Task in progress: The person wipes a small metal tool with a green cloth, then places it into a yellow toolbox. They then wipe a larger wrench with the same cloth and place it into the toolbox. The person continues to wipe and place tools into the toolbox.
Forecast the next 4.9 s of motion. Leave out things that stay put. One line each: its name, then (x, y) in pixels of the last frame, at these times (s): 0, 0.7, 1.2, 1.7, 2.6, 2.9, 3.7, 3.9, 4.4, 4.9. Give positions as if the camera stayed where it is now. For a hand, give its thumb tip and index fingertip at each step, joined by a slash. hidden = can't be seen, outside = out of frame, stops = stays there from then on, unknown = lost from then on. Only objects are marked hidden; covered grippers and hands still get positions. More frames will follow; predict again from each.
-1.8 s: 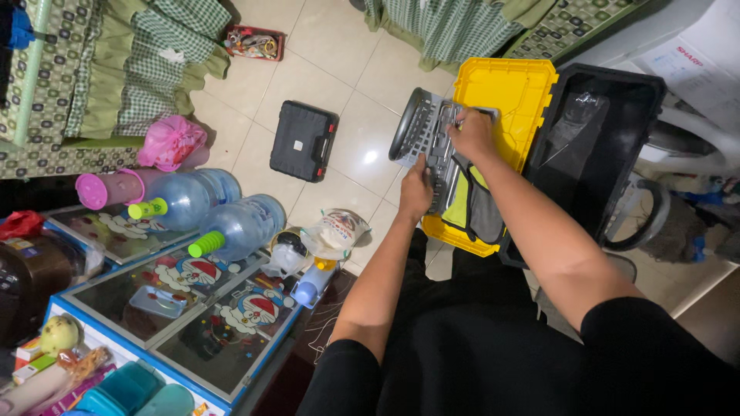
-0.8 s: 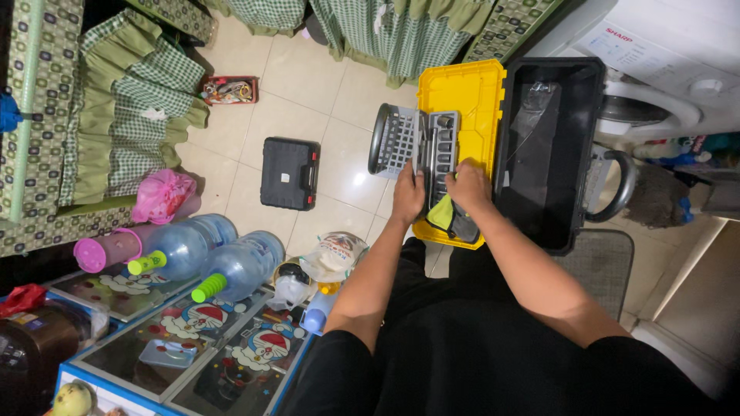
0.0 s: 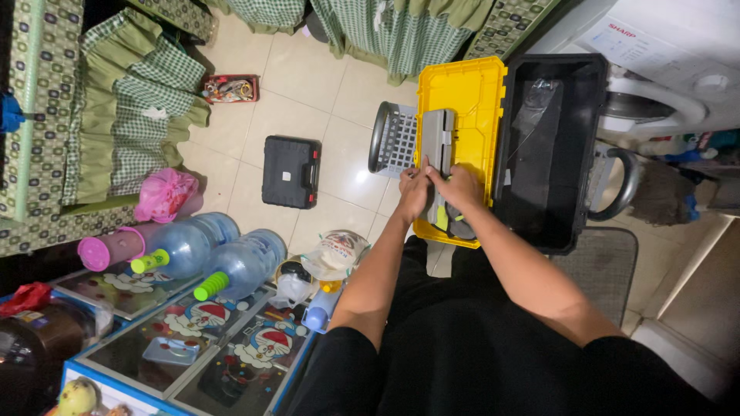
gray socket set case: (436, 162) (444, 175) (489, 194) (490, 129) (595, 198) (576, 210) (558, 212) (566, 213) (558, 213) (554, 213)
green and gray cloth: (452, 220) (475, 229) (543, 256) (605, 304) outside outside (728, 281) (711, 301) outside (654, 274)
left hand: (426, 174)/(428, 159) (442, 165)/(443, 158) (487, 176)/(490, 169) (481, 122)/(502, 122) (606, 196)/(569, 163) (546, 185)/(556, 171) (500, 187)/(544, 178) (508, 181)/(542, 192) (570, 209)/(561, 186) (587, 218)/(577, 198)
right hand: (429, 168)/(450, 176) (457, 181)/(460, 182) (544, 160)/(541, 149) (562, 265)/(572, 274) (632, 152)/(625, 141) (636, 164)/(641, 162) (591, 212)/(579, 197) (575, 241)/(567, 215) (619, 160)/(620, 142) (584, 151)/(561, 159)

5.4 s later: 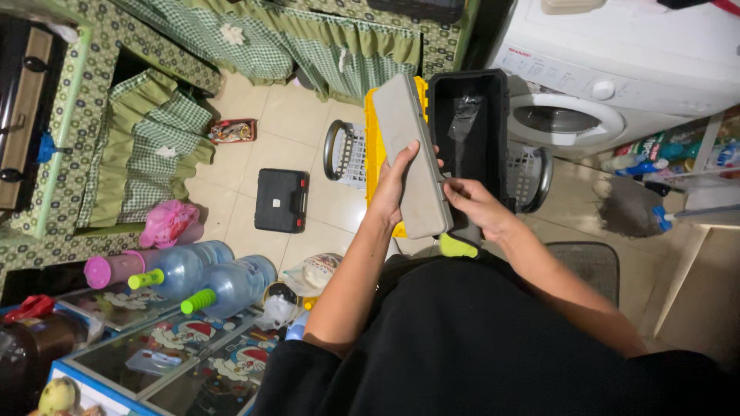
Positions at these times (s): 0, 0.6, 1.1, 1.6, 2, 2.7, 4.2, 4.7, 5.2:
gray socket set case: (412, 157) (450, 180) (473, 150) (474, 147) (459, 130) stops
green and gray cloth: (460, 237) (483, 248) (556, 281) (527, 258) (502, 227) (411, 176) (407, 179) (406, 187) (414, 216)
orange wrench roll pouch: hidden hidden hidden hidden outside outside (421, 29) (431, 167) (410, 186)
left hand: (413, 143)/(428, 144) (450, 174)/(439, 172) (472, 146)/(455, 139) (471, 153)/(452, 140) (457, 170)/(458, 170) (388, 158)/(395, 156) (393, 173)/(402, 161) (437, 177)/(438, 194) (393, 183)/(412, 179)
right hand: (445, 188)/(434, 192) (485, 226)/(486, 221) (499, 264)/(509, 237) (494, 253)/(504, 230) (483, 198)/(475, 199) (430, 22)/outside (419, 50)/(446, 23) (439, 194)/(453, 181) (409, 174)/(413, 173)

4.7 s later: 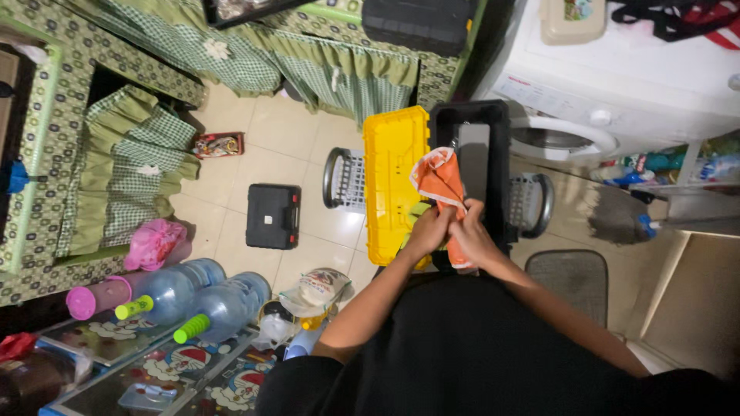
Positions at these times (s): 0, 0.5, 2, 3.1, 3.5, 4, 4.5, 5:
green and gray cloth: (419, 216) (427, 244) (421, 243) (381, 218) (364, 150) (381, 150) (379, 174) (387, 230)
orange wrench roll pouch: (445, 196) (423, 215) (411, 210) (407, 174) (438, 179) (442, 179) (437, 172) (428, 175)
left hand: (452, 208)/(451, 222) (405, 212)/(423, 205) (411, 223)/(418, 228) (383, 202)/(379, 195) (413, 163)/(407, 155) (421, 166)/(426, 153) (417, 182)/(405, 173) (421, 227)/(412, 212)
right hand: (453, 222)/(466, 208) (422, 204)/(424, 201) (430, 201)/(425, 177) (454, 199)/(456, 191) (426, 227)/(424, 220) (462, 182)/(482, 178) (443, 128)/(452, 130) (454, 151)/(452, 137)

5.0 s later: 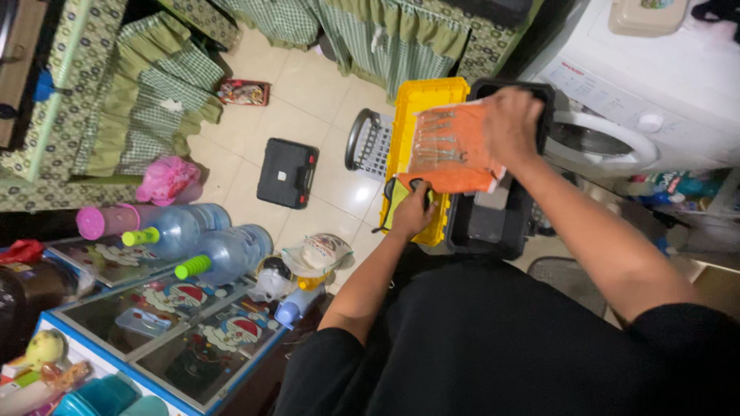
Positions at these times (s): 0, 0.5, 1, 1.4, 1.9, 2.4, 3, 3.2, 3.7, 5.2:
green and gray cloth: (399, 200) (396, 209) (395, 230) (389, 231) (385, 228) (391, 235) (394, 235) (395, 236) (391, 234) (429, 253)
orange wrench roll pouch: (453, 148) (460, 149) (439, 165) (442, 181) stops
large silver combination wrench: hidden hidden (431, 198) (433, 203) (432, 196) (429, 199) (439, 199) (440, 199) (439, 203) (462, 126)
left hand: (435, 202)/(428, 185) (415, 187)/(411, 197) (429, 203)/(413, 208) (424, 235)/(426, 215) (421, 237)/(421, 218) (427, 238)/(421, 218) (429, 237)/(423, 215) (430, 237)/(423, 215) (428, 236)/(423, 216) (447, 174)/(442, 167)
right hand: (487, 127)/(488, 111) (466, 201)/(452, 192) (448, 207)/(456, 194) (448, 228)/(455, 226) (449, 216)/(453, 204) (444, 215)/(452, 191) (455, 216)/(461, 200) (468, 208)/(471, 202) (461, 211)/(456, 192) (477, 184)/(470, 164)

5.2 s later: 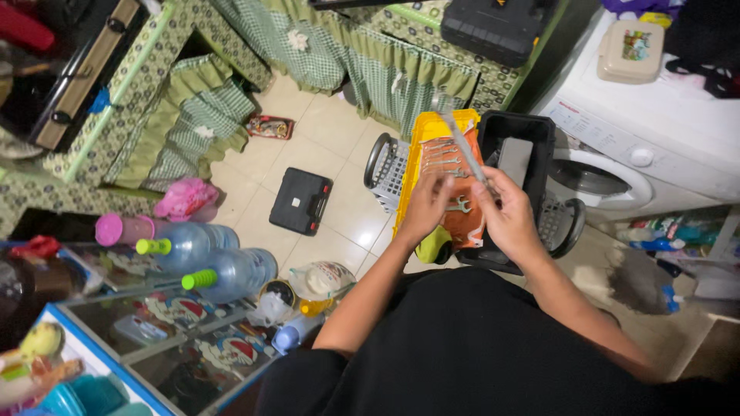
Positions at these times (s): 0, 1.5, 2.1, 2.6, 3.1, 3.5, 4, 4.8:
green and gray cloth: (432, 245) (484, 190) (495, 177) (470, 132) (378, 170) (375, 150) (372, 182) (363, 177)
large silver combination wrench: (465, 148) (446, 215) (468, 192) (416, 203) (399, 212) (397, 206) (384, 194) (356, 175)
left hand: (452, 187)/(448, 184) (441, 185)/(458, 206) (449, 180)/(475, 210) (393, 199)/(429, 193) (385, 195)/(407, 218) (380, 193)/(405, 213) (350, 179)/(403, 197) (326, 158)/(357, 128)
right hand: (474, 184)/(469, 170) (492, 203)/(499, 174) (473, 180)/(486, 163) (457, 115)/(474, 102) (409, 165)/(407, 154) (404, 171)/(401, 160) (391, 197)/(383, 187) (370, 195)/(372, 177)

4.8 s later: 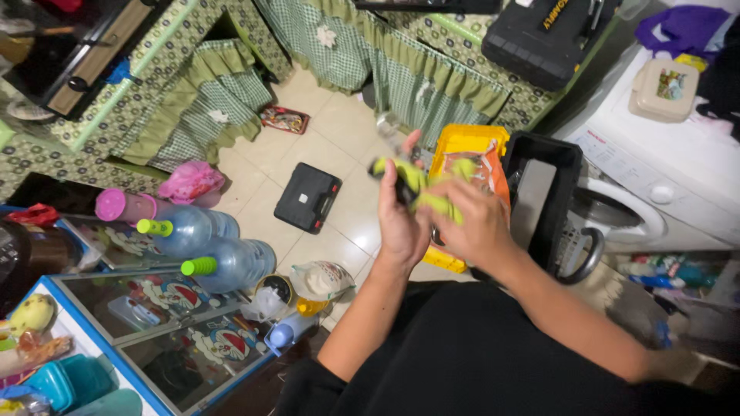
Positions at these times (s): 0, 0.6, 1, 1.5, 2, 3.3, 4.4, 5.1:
green and gray cloth: (425, 190) (434, 201) (469, 222) (493, 259) (524, 249) (414, 224) (472, 169) (542, 218)
large silver combination wrench: (410, 185) (421, 196) (448, 211) (472, 216) (497, 230) (408, 171) (462, 228) (510, 231)
left hand: (385, 164)/(418, 138) (399, 166)/(433, 157) (418, 157)/(440, 139) (422, 184)/(442, 170) (429, 221)/(454, 204) (346, 205)/(424, 189) (475, 246)/(454, 196) (506, 251)/(512, 217)
right hand: (424, 208)/(429, 190) (448, 221)/(442, 196) (477, 222)/(472, 206) (497, 246)/(488, 226) (533, 241)/(535, 238) (405, 258)/(398, 245) (461, 200)/(457, 182) (560, 201)/(535, 188)

